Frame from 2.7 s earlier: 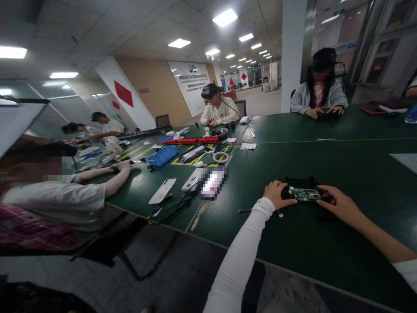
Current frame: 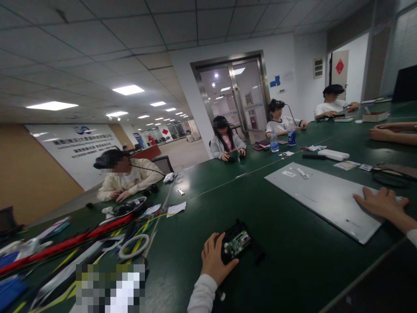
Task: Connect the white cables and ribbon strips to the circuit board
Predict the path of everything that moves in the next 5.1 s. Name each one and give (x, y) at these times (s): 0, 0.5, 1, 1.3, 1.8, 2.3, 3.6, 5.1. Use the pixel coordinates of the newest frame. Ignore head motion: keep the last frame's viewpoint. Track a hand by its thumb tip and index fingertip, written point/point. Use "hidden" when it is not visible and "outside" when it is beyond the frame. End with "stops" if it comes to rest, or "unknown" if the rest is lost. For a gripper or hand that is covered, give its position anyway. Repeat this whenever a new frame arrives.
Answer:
circuit board in black frame: (238, 243) (236, 245) (235, 253) (222, 263) (245, 255) (251, 245) (244, 239) (237, 238)
gray metal panel: (326, 196) (301, 205) (276, 216) (264, 226) (251, 239) (249, 243) (251, 252) (251, 252)
left hand: (233, 261)/(225, 235) (234, 268)/(221, 234) (231, 279)/(218, 239) (218, 295)/(208, 248) (240, 284)/(229, 239) (223, 262)/(211, 239) (205, 277)/(196, 263) (201, 248)/(204, 245)
right hand: (356, 195)/(365, 194) (325, 199)/(329, 194) (296, 205)/(296, 196) (283, 209)/(281, 198) (267, 215)/(261, 204) (262, 218)/(257, 206) (257, 253)/(237, 222) (249, 248)/(234, 224)

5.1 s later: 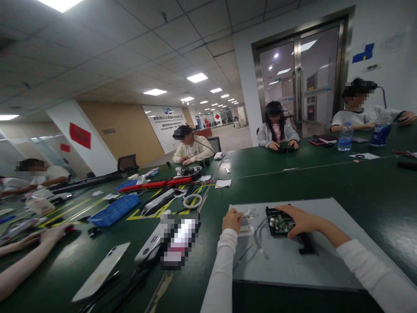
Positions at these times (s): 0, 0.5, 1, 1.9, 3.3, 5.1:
white ribbon strip: (248, 215) (247, 218) (247, 218) (252, 217) (251, 225) (257, 238)
left hand: (241, 217)/(244, 215) (241, 220)/(242, 219) (244, 222)/(244, 220) (243, 221)/(246, 223) (253, 230)/(253, 228) (242, 228)/(241, 223)
right hand: (293, 238)/(277, 208) (292, 238)/(277, 209) (292, 238)/(277, 211) (264, 216)/(257, 211) (256, 225)/(256, 225) (273, 250)/(276, 252)

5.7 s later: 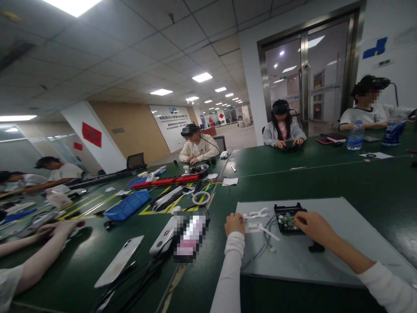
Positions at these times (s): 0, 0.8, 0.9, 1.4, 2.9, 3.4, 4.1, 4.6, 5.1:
white ribbon strip: (255, 216) (260, 212) (271, 214) (310, 223) (318, 235) (315, 239) stops
white ribbon strip: (259, 211) (259, 211) (259, 211) (259, 211) (259, 211) (259, 212) (260, 217) (270, 209) (277, 208)
left hand: (243, 220)/(243, 219) (263, 214)/(263, 212) (271, 218)/(270, 216) (289, 230)/(288, 227) (299, 242)/(303, 244) (252, 220)/(253, 218) (254, 214)/(255, 215) (263, 211)/(264, 212) (273, 213)/(271, 215)
right hand: (297, 219)/(296, 224) (293, 214)/(290, 199) (294, 213)/(290, 203) (315, 227)/(310, 225) (330, 233)/(330, 231) (333, 219)/(331, 218) (272, 211)/(264, 200) (277, 204)/(276, 204) (282, 204)/(279, 205)

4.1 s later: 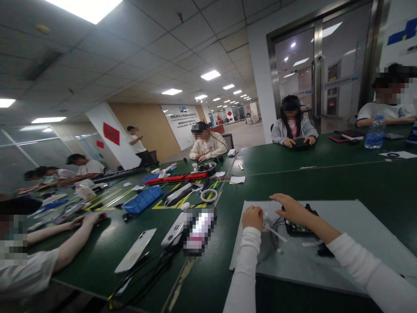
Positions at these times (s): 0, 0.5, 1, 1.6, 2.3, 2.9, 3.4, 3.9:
white ribbon strip: (267, 216) (277, 208) (284, 208) stops
left hand: (261, 212)/(262, 213) (270, 209)/(271, 211) (280, 212)/(278, 214) (280, 217)/(274, 214) (242, 224)/(244, 222) (245, 223)/(246, 221) (277, 235)/(275, 220) (275, 231)/(269, 217)
right hand: (279, 211)/(271, 198) (284, 203)/(283, 204) (290, 203)/(287, 204) (289, 207)/(288, 198) (337, 215)/(333, 211) (321, 208)/(315, 204) (292, 207)/(289, 206) (326, 209)/(322, 199)

